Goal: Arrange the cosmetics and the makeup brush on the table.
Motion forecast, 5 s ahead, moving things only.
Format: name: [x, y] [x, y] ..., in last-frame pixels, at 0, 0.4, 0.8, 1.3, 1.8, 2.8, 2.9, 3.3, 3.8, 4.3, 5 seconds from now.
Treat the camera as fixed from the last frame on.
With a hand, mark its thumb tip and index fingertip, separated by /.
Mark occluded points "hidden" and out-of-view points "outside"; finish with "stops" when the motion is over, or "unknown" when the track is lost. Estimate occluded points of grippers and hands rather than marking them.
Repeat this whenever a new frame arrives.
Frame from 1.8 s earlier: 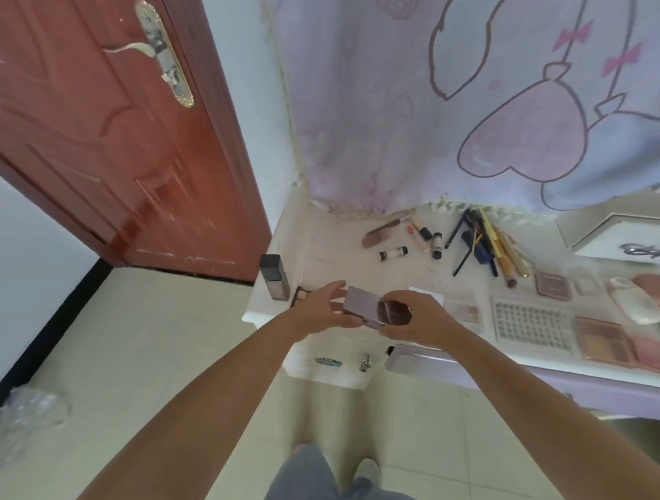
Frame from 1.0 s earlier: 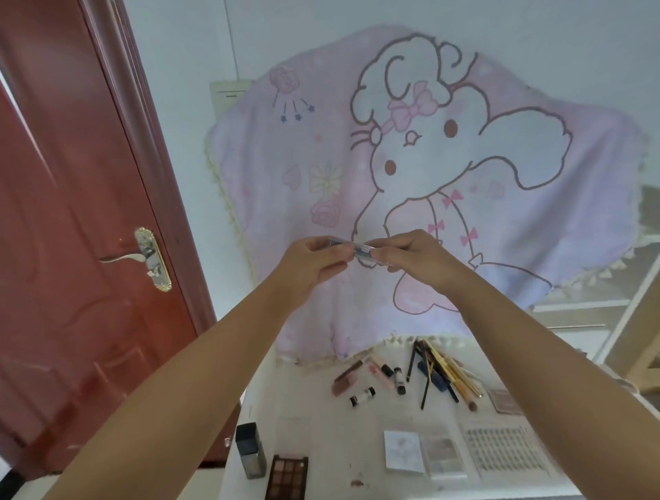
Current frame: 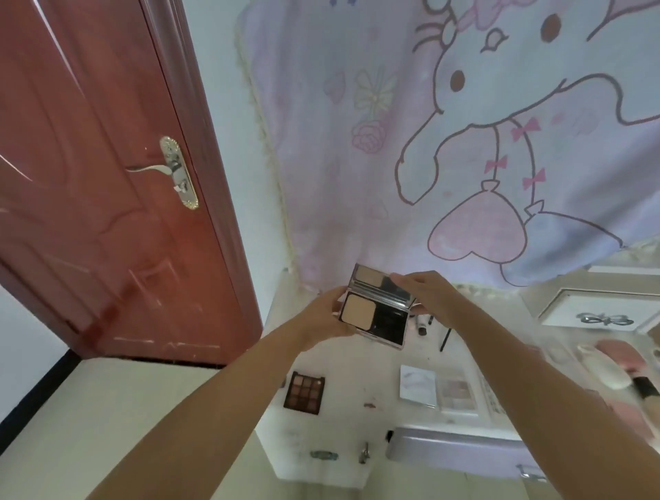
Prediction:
silver rectangular powder compact: [375, 313] [365, 405] [364, 402] [365, 396] [369, 387] stops
white square mirrored compact: [418, 386] [418, 386] [418, 386] [418, 386] [412, 381] [434, 222] [427, 217] [420, 211] [408, 241] [397, 286] [452, 365]
left hand: [359, 333]/[363, 289] [349, 427]/[348, 385] [352, 420]/[345, 393] [353, 409]/[345, 390] [342, 419]/[334, 394] [399, 221]/[397, 225] [393, 215]/[397, 216] [410, 219]/[393, 207] [389, 254]/[386, 235] [381, 317]/[396, 282] [416, 426]/[408, 401]
right hand: [388, 275]/[388, 289] [373, 359]/[377, 370] [368, 366]/[370, 374] [379, 355]/[377, 362] [417, 405]/[409, 377] [452, 230]/[445, 218] [448, 223]/[446, 211] [426, 226]/[433, 217] [406, 261]/[406, 259] [418, 278]/[410, 280] [435, 365]/[433, 369]

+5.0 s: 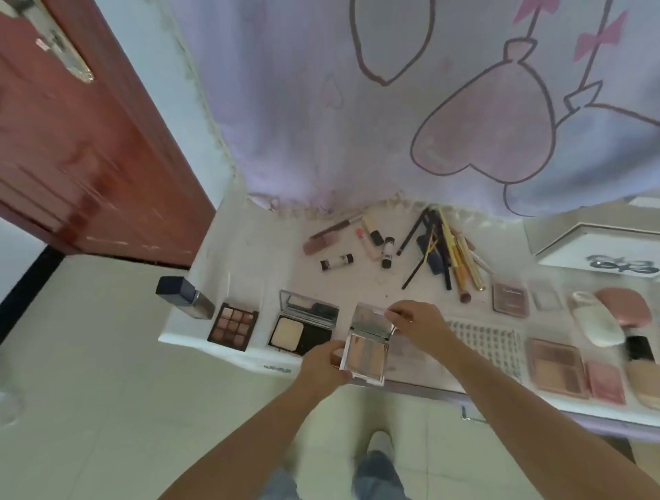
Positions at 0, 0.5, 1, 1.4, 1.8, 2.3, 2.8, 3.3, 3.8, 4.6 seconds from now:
white square mirrored compact: [367, 348] [371, 337] [391, 343] stops
clear nine-shade pastel palette: [408, 356] [408, 356] [409, 341] [434, 330] [659, 173] outside outside [618, 100] [602, 82] [582, 144]
left hand: [348, 375]/[348, 344] [342, 373]/[337, 374] [338, 366]/[332, 365] [394, 340]/[385, 322] [537, 199]/[560, 118] [651, 119]/outside [580, 85]/[595, 22] [528, 116]/[543, 67] [537, 40]/[577, 56] [530, 180]/[542, 116]
right hand: [386, 311]/[385, 313] [372, 300]/[371, 304] [403, 348]/[398, 315] [424, 354]/[418, 319] [580, 232]/[617, 173] outside outside/[654, 51] [596, 121]/[569, 83] [575, 144]/[571, 103] [537, 186]/[519, 141]

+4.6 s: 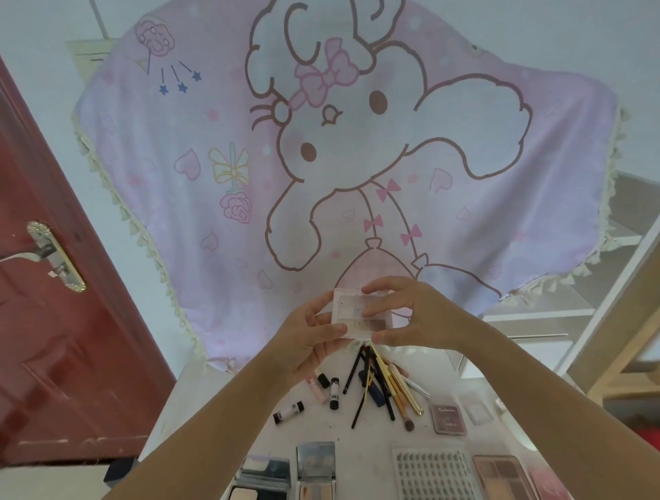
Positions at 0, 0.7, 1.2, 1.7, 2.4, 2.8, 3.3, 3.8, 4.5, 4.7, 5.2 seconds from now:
clear nine-shade pastel palette: [361, 314] [367, 339] [367, 499] outside stops
clear false eyelash box: [435, 475] [435, 475] [435, 475] [435, 475] [435, 475] [426, 472] [427, 381] [414, 361] [360, 420] [326, 415] [182, 389]
left hand: [350, 334]/[358, 296] [349, 362]/[353, 320] outside/[353, 486] outside outside outside/[357, 481] [397, 391]/[397, 323] [382, 360]/[384, 308] [310, 408]/[333, 380] [281, 411]/[296, 384] [142, 422]/[157, 380]
right hand: [365, 333]/[350, 310] [381, 304]/[372, 309] [367, 443]/[373, 453] [368, 444]/[374, 458] outside/[419, 439] outside/[414, 439] [432, 422]/[402, 344] [414, 382]/[383, 319] [407, 330]/[387, 345] [390, 331]/[385, 333] [257, 316]/[248, 317]

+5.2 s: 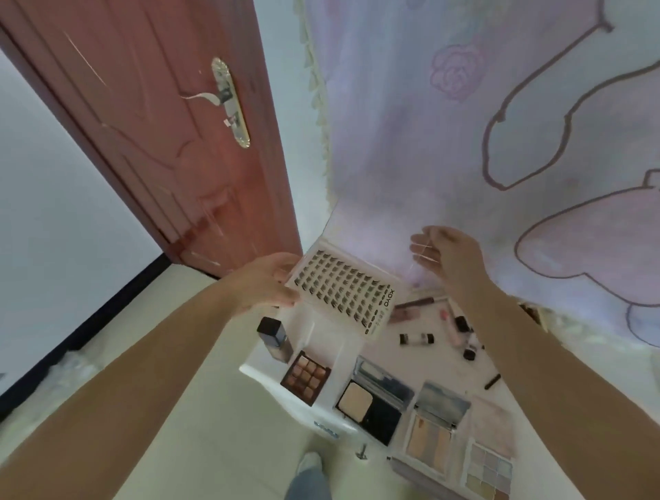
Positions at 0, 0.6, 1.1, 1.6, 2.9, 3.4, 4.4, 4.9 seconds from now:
clear false eyelash box: [343, 289] [316, 296] [323, 305] [330, 310] stops
left hand: [300, 303]/[314, 266] [294, 315]/[296, 300] [294, 316]/[295, 300] [380, 260]/[394, 228] outside/[627, 480] outside outside outside
right hand: [433, 234]/[421, 231] [378, 263]/[373, 263] [374, 284]/[378, 287] [422, 273]/[430, 249] outside outside outside outside

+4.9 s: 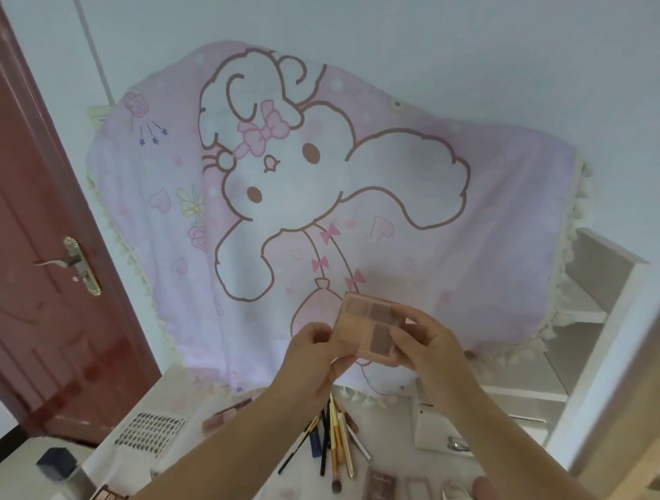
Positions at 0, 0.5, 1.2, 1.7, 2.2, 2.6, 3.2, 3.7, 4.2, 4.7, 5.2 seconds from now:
peach-brown contour palette: [368, 329] [377, 318] [379, 303] [326, 453] outside outside outside stops
left hand: [353, 349]/[340, 341] [354, 318]/[358, 309] [355, 323]/[357, 283] [296, 482]/[309, 443] outside outside outside outside outside outside/[388, 481] outside/[350, 482]
right hand: [389, 330]/[377, 308] [374, 312]/[369, 292] [380, 308]/[366, 288] [350, 374]/[342, 412] [334, 488]/outside [333, 488]/outside outside outside outside outside/[396, 492] outside

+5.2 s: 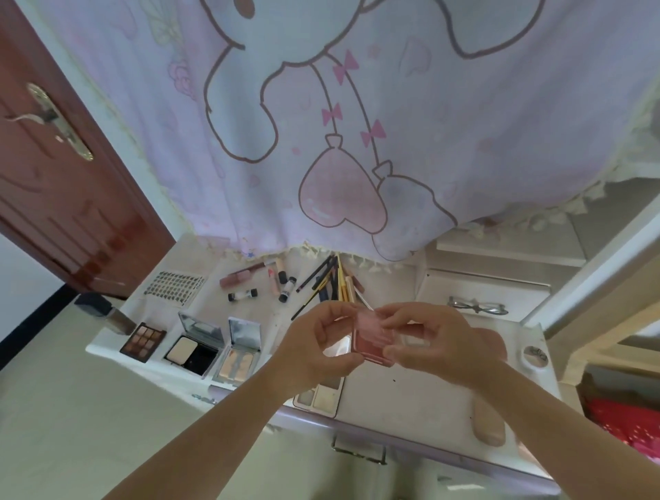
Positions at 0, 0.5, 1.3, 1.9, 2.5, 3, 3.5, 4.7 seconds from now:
small pink blush compact: [374, 338] [371, 374] [356, 406] [361, 403] stops
beige foundation bottle with black cap: [488, 421] [488, 421] [488, 421] [488, 421] [488, 412] [482, 409] [445, 346] [383, 307]
left hand: [363, 367]/[360, 318] [352, 395]/[357, 369] [337, 426]/[339, 419] [354, 406]/[356, 398] [432, 415]/[422, 381] [463, 431]/[444, 396] [435, 362]/[426, 353] [380, 323]/[362, 307]
right hand: [375, 355]/[378, 336] [395, 329]/[390, 346] [369, 369]/[366, 375] [418, 374]/[412, 375] [481, 378]/[489, 372] [483, 379]/[489, 385] [451, 300]/[466, 328] [403, 266]/[399, 286]

